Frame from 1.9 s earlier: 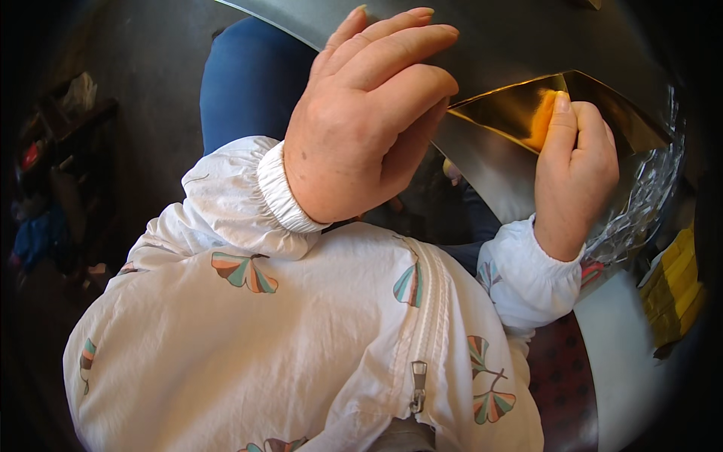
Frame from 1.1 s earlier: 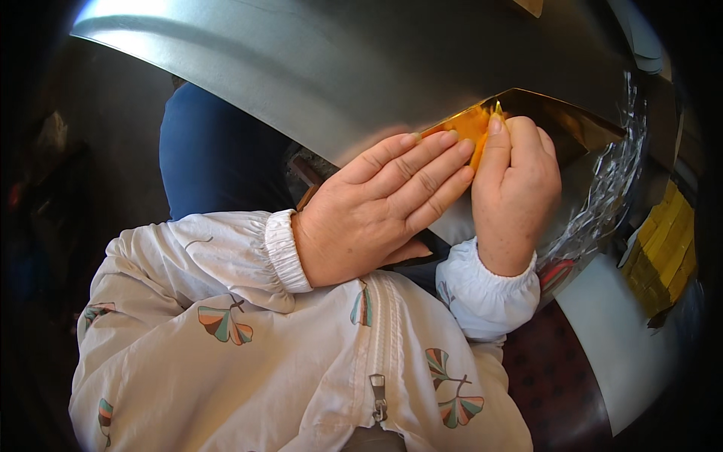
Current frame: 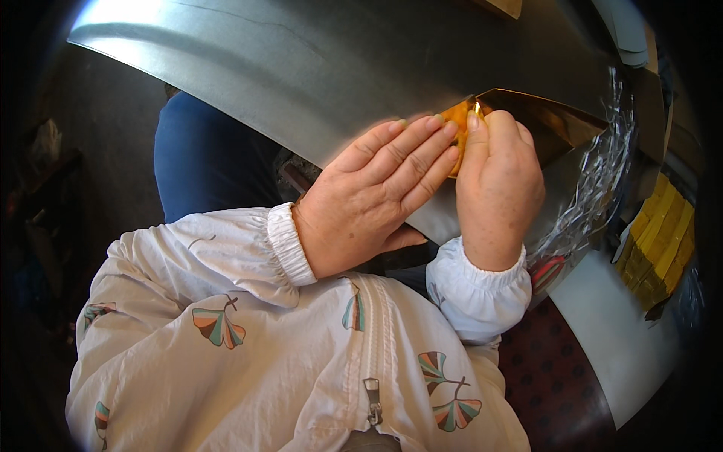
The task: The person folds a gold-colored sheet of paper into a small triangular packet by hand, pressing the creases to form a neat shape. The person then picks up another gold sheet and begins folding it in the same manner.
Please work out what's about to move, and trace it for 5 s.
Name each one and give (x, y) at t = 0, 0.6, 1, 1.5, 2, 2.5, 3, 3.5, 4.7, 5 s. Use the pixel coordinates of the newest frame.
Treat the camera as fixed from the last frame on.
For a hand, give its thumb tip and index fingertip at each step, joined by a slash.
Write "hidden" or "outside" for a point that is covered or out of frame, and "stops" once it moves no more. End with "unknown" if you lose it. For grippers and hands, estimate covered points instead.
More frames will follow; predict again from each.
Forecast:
folded gold foil paper: (479, 130) (477, 129) (477, 127) (467, 168) (471, 216) (445, 114) (458, 135) (465, 126) (440, 124) (440, 114)
left hand: (416, 239)/(452, 149) (408, 241)/(452, 152) (401, 243)/(454, 154) (390, 197)/(432, 167) (399, 178)/(411, 165) (412, 68)/(416, 55) (416, 173)/(435, 138) (437, 166)/(440, 147) (430, 119)/(430, 106) (429, 104)/(418, 99)
right hand: (473, 119)/(483, 130) (468, 121)/(484, 135) (473, 116)/(497, 137) (450, 210)/(491, 168) (483, 240)/(525, 225) (490, 208)/(521, 187) (487, 178)/(484, 151) (489, 169)/(482, 135) (503, 156)/(497, 142) (504, 135)/(504, 137)

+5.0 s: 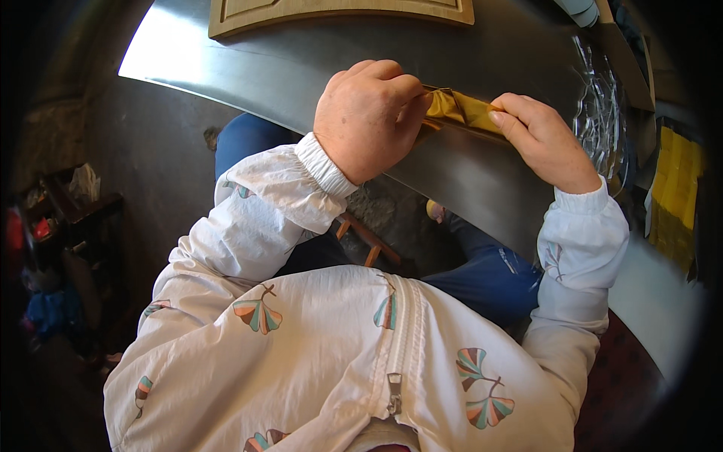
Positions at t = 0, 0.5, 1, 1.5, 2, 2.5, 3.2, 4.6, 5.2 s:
folded gold foil paper: (435, 108) (434, 110) (431, 113) (429, 114) (432, 116) (433, 123) (433, 125) (439, 126) (444, 118)
left hand: (423, 100)/(414, 99) (417, 104)/(404, 108) (410, 100)/(402, 104) (414, 99)/(405, 96) (450, 203)/(470, 119) (450, 201)/(468, 129) (444, 194)/(470, 132) (435, 218)/(474, 135) (438, 207)/(471, 123)
right hand: (492, 113)/(496, 117) (483, 110)/(496, 115) (484, 111)/(497, 113) (485, 113)/(498, 113) (485, 113)/(498, 111) (502, 118)/(507, 122) (508, 126)/(509, 128) (435, 187)/(472, 137) (430, 168)/(473, 125)

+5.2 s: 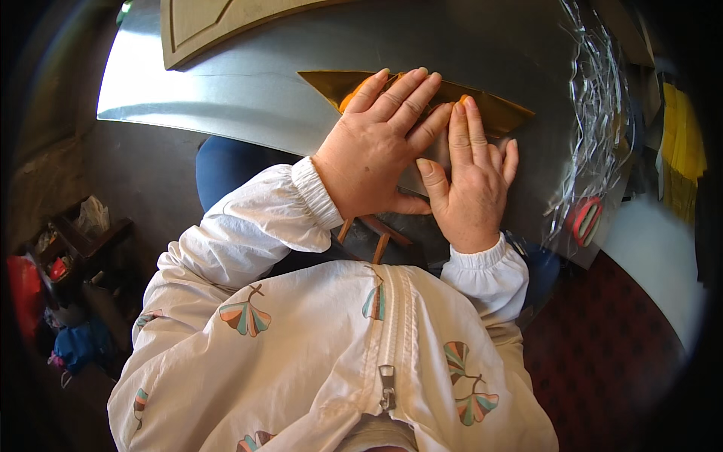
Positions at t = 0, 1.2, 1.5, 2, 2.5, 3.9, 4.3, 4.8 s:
folded gold foil paper: (420, 104) (441, 122) (467, 119) (461, 122) (471, 114) (482, 103) (481, 93) (472, 114)
left hand: (428, 197)/(450, 105) (392, 164)/(417, 148) (422, 149)/(451, 139) (418, 157)/(443, 146) (433, 152)/(432, 141) (431, 146)/(431, 138) (440, 197)/(469, 159) (431, 213)/(471, 155)
right hand: (412, 159)/(455, 105) (429, 169)/(426, 155) (472, 164)/(469, 149) (455, 176)/(458, 160) (466, 169)/(465, 168) (477, 140)/(477, 157) (477, 131)/(484, 153) (521, 140)/(513, 121)

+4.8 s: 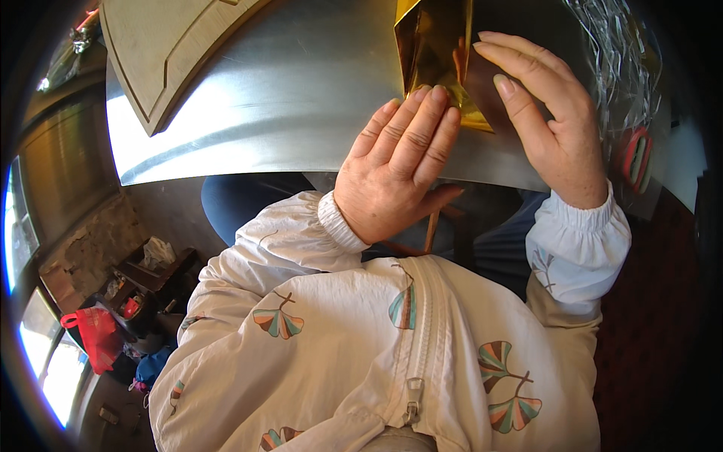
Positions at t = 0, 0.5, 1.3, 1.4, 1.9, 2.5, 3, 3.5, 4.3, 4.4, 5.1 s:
folded gold foil paper: (437, 62) (428, 77) (428, 83) (428, 85) (440, 56) (437, 58) (433, 53) (425, 45) (425, 45) (426, 46) (413, 43)
left hand: (441, 186)/(456, 111) (451, 193)/(448, 122) (446, 196)/(460, 129) (446, 195)/(463, 131) (448, 196)/(462, 138) (447, 197)/(466, 128) (396, 119)/(391, 110) (401, 108)/(389, 105) (401, 115)/(386, 114) (401, 117)/(385, 116) (462, 194)/(433, 102)
right hand: (505, 73)/(485, 53) (490, 93)/(464, 75) (487, 92)/(466, 78) (493, 95)/(470, 79) (490, 99)/(455, 72) (475, 105)/(451, 63) (461, 104)/(448, 59) (457, 104)/(426, 64) (453, 105)/(431, 74) stops

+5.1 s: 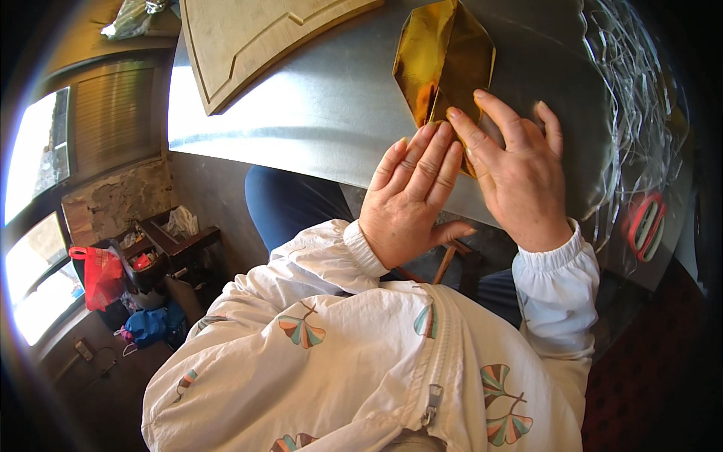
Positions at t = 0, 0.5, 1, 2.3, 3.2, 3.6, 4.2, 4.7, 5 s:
folded gold foil paper: (446, 86) (453, 95) (445, 119) (455, 81) (481, 166) (488, 136) (478, 122) (472, 126) (467, 125)
left hand: (468, 230)/(455, 142) (451, 237)/(463, 153) (453, 240)/(469, 172) (449, 225)/(464, 170) (443, 186)/(472, 160) (469, 98)/(455, 52) (458, 188)/(480, 110) (436, 189)/(467, 174) (427, 260)/(453, 255)
right hand: (472, 149)/(456, 118) (475, 147)/(458, 118) (510, 139)/(484, 119) (443, 142)/(452, 93) (494, 209)/(496, 167) (487, 157)/(488, 154) (499, 155)/(507, 116) (477, 201)/(477, 146) (476, 203)/(475, 148)

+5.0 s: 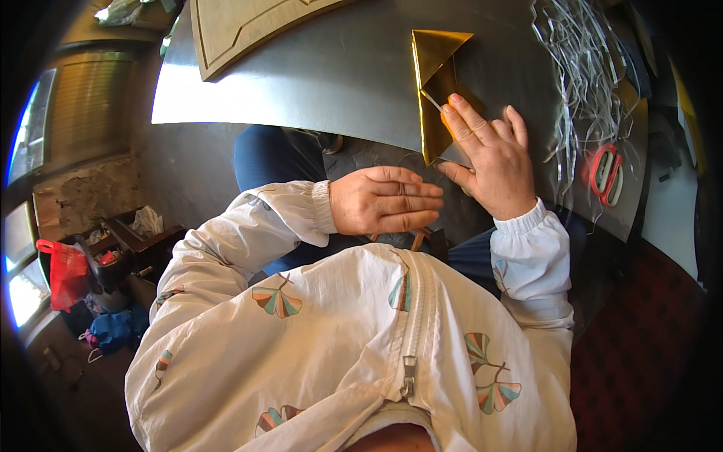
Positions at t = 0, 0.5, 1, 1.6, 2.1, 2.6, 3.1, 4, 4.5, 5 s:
left hand: (407, 209)/(432, 200) (422, 138)/(432, 114) (418, 119)/(427, 106) (415, 121)/(425, 107) (420, 105)/(417, 98) (419, 113)/(419, 103) (413, 107)/(414, 98) (411, 106)/(410, 99) (412, 102)/(412, 97) (413, 103)/(416, 98)
right hand: (447, 163)/(445, 109) (457, 156)/(451, 110) (467, 123)/(458, 84) (479, 132)/(486, 113) (479, 125)/(484, 113) (477, 138)/(479, 113) (448, 160)/(450, 124) (449, 159)/(450, 120) stops

